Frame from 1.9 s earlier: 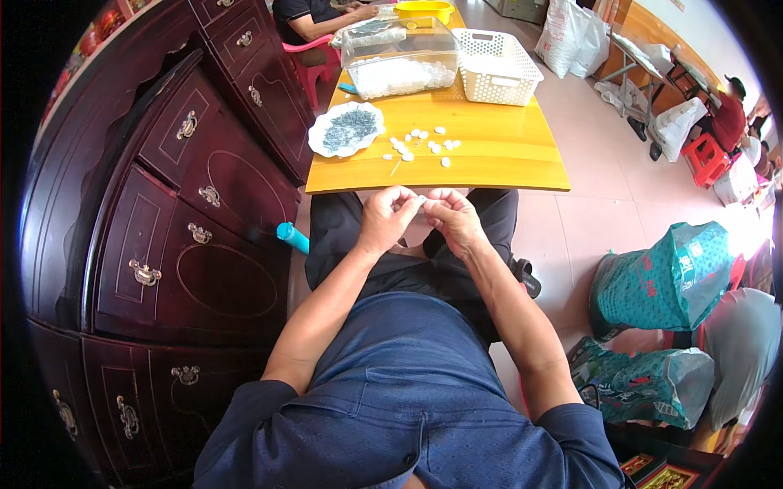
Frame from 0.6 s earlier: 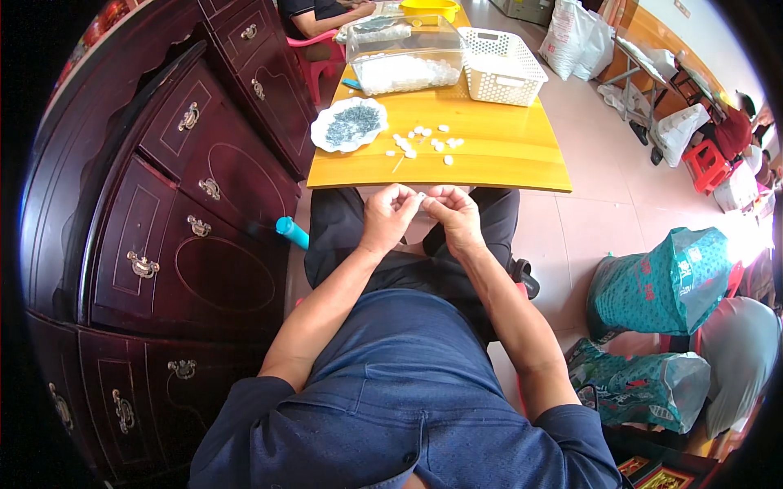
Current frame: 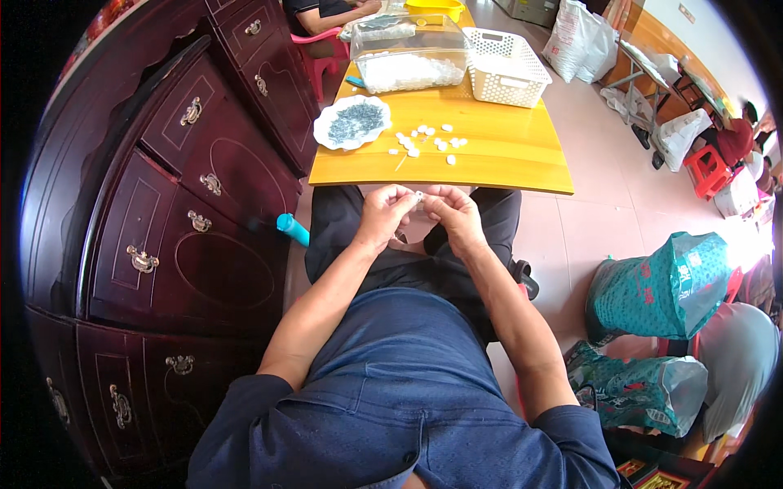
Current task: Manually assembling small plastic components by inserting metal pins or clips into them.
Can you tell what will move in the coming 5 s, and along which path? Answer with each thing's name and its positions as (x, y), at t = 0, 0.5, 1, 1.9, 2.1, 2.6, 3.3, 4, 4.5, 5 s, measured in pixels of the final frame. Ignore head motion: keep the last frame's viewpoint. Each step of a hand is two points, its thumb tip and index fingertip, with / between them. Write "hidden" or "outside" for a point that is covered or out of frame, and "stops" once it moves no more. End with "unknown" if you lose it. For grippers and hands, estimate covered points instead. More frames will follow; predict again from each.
white oval plastic shell: (450, 159) (450, 159) (450, 159) hidden hidden (447, 192) (429, 197) stops
right hand: (430, 198)/(429, 190) (428, 198)/(424, 204) (425, 200)/(422, 206) (453, 156)/(457, 151) (451, 156)/(456, 155) (451, 180)/(445, 183) (436, 198)/(430, 191) (436, 199)/(429, 199) (433, 199)/(427, 200) (421, 206)/(415, 205)

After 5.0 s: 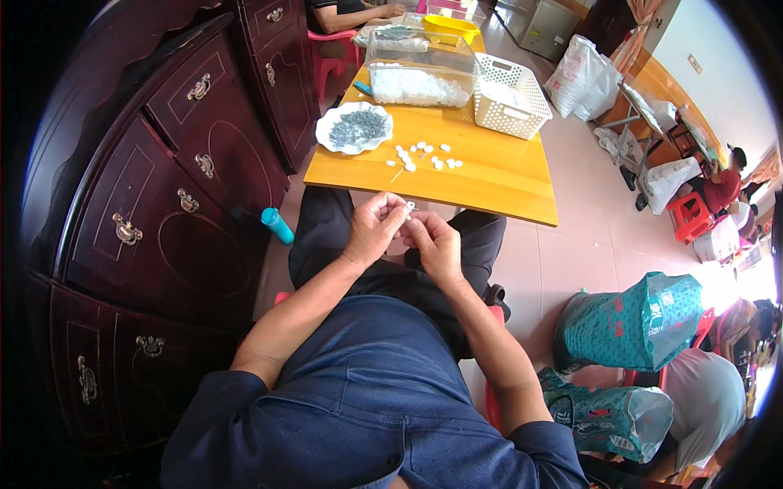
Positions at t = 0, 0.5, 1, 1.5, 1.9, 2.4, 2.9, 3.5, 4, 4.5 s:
left hand: (406, 206)/(407, 210) (403, 206)/(403, 209) (404, 209)/(403, 212) (404, 209)/(400, 212) (405, 210)/(402, 214) (408, 213)/(404, 214) (415, 222)/(415, 216) (409, 218)/(407, 218) (410, 222)/(412, 210) (404, 228)/(410, 213)

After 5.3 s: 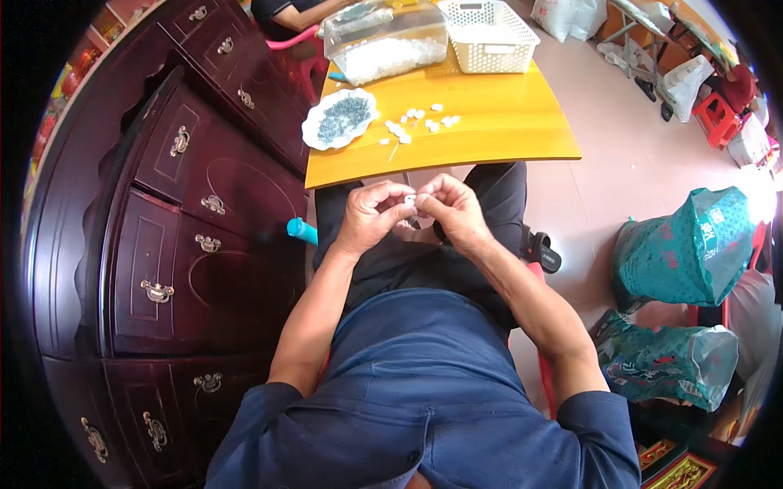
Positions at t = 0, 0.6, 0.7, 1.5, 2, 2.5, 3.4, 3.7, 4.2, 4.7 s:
white oval plastic shell: (410, 200) (433, 183) (435, 179) hidden hidden hidden hidden hidden hidden hidden
white oval plastic shell: (405, 139) (405, 139) (405, 139) (405, 139) (407, 143) (408, 149) (410, 158) (410, 162) (408, 171) (395, 156)
left hand: (415, 209)/(414, 197) (434, 191)/(435, 175) (436, 190)/(438, 171) (394, 159)/(395, 145) (403, 161)/(402, 145) (405, 164)/(404, 145) (406, 177)/(407, 158) (407, 181)/(408, 163) (408, 181)/(404, 176) (395, 150)/(390, 144)
right hand: (418, 198)/(422, 197) (442, 183)/(446, 183) (446, 177)/(448, 177) (499, 33)/(498, 26) (418, 145)/(409, 138) (421, 155)/(411, 146) (417, 152)/(418, 150) stops

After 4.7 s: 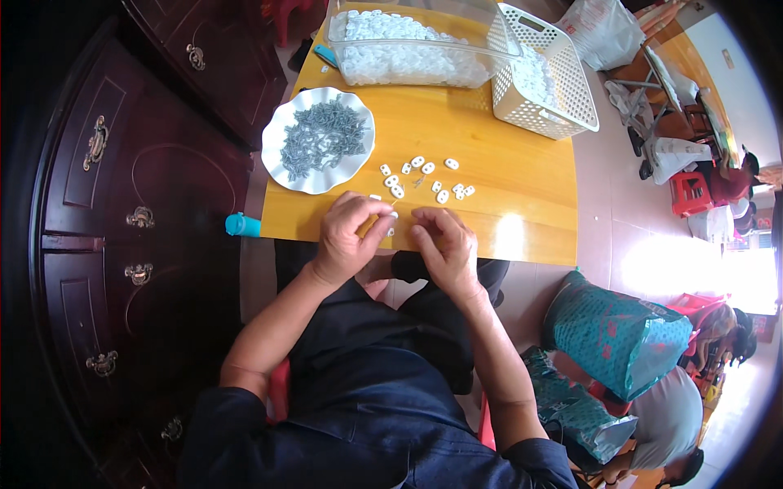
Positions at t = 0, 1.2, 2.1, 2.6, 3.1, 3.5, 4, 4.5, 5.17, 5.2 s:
white oval plastic shell: (390, 231) hidden hidden hidden hidden hidden hidden (398, 209) stops
left hand: (391, 219)/(388, 215) (401, 212)/(402, 195) (405, 212)/(406, 191) (396, 205)/(400, 186) (401, 209)/(403, 189) (412, 230)/(419, 214) (401, 215)/(412, 207) (388, 228)/(394, 221) (394, 223)/(394, 220) (394, 222)/(393, 220)
right hand: (418, 229)/(419, 220) (426, 268)/(434, 265) (433, 281)/(437, 278) (431, 284)/(435, 283) (428, 287)/(433, 285) (427, 288)/(431, 286) (424, 287)/(429, 283) stops

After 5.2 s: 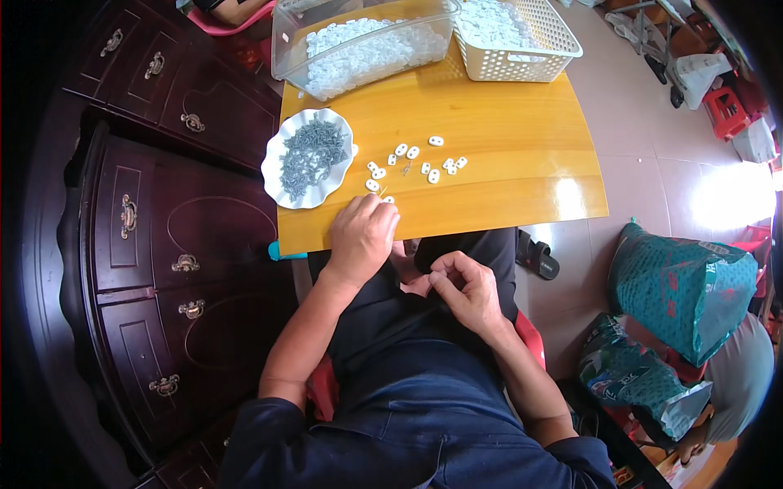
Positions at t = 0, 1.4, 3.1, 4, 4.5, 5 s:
left hand: (394, 216)/(391, 214) (430, 258)/(435, 248) (416, 254)/(422, 236) (392, 210)/(386, 211) (400, 217)/(399, 212) (416, 226)/(412, 226)
right hand: (434, 275)/(439, 270) (449, 262)/(448, 257) (454, 260)/(460, 255) (462, 253)/(462, 246) stops

